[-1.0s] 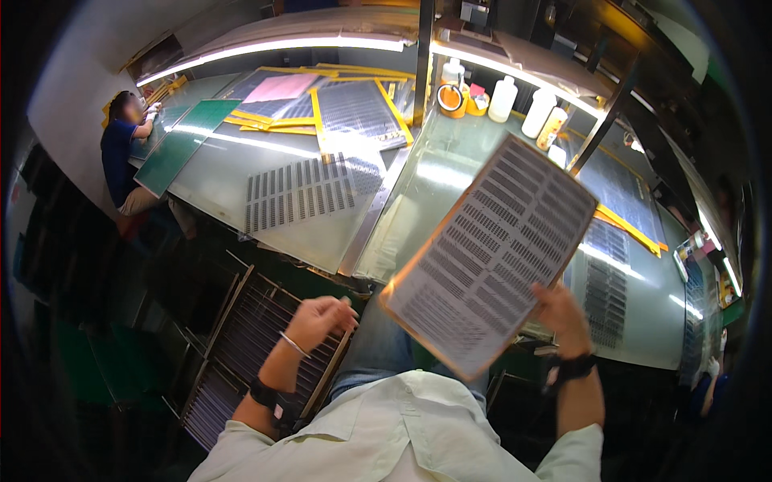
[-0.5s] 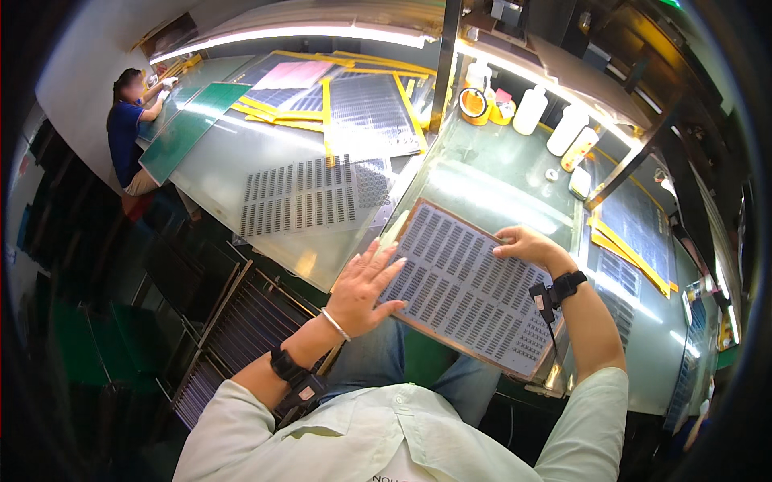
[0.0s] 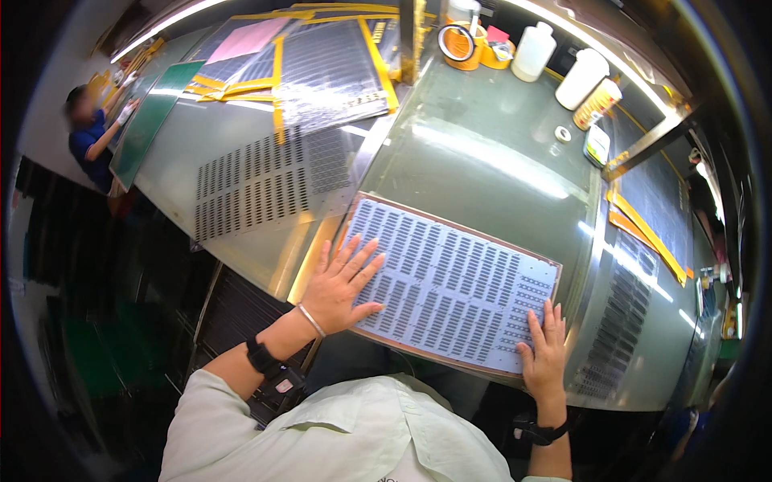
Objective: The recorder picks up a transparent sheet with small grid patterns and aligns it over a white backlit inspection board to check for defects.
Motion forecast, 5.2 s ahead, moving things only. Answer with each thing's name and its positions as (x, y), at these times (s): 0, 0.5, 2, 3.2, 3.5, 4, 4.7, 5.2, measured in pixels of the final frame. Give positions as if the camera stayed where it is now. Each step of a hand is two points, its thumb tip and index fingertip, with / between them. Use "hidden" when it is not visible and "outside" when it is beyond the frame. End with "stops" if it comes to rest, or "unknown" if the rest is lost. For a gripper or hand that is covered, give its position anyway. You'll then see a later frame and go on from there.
left hand: (384, 306)/(383, 258) (504, 303)/(530, 276) (527, 282)/(527, 271) (531, 281)/(526, 273) (528, 277)/(525, 268) (533, 264)/(532, 252) stops
right hand: (525, 343)/(535, 312) (514, 346)/(523, 318) (540, 294)/(553, 284) (525, 306)/(549, 295) (527, 303)/(554, 290) (531, 302)/(546, 273) (550, 295)/(546, 270) (555, 278)/(564, 269)

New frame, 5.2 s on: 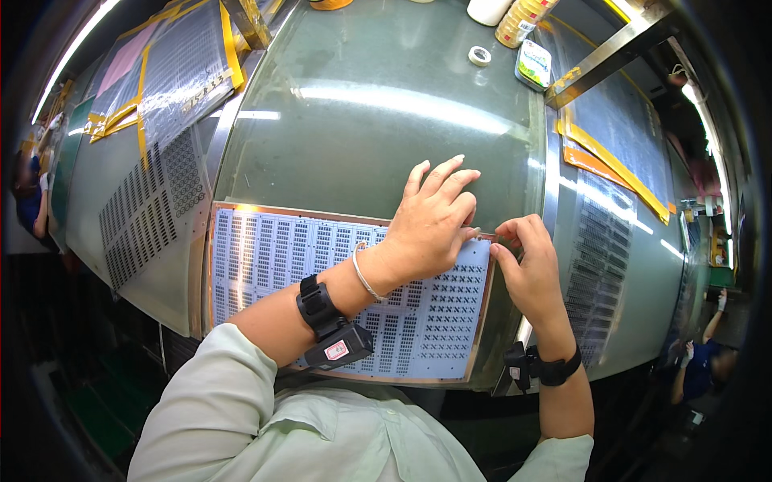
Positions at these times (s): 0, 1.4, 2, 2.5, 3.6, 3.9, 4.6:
left hand: (472, 231)/(465, 220) (467, 232)/(475, 215) (454, 259)/(473, 232) (449, 250)/(474, 227) (456, 272)/(474, 238) (456, 250)/(471, 227) (464, 230)/(460, 223)
right hand: (498, 248)/(508, 235) (471, 314)/(489, 271) (472, 315)/(481, 278) (467, 298)/(490, 254) (464, 296)/(480, 255) (467, 295)/(483, 255) (509, 263)/(513, 260)

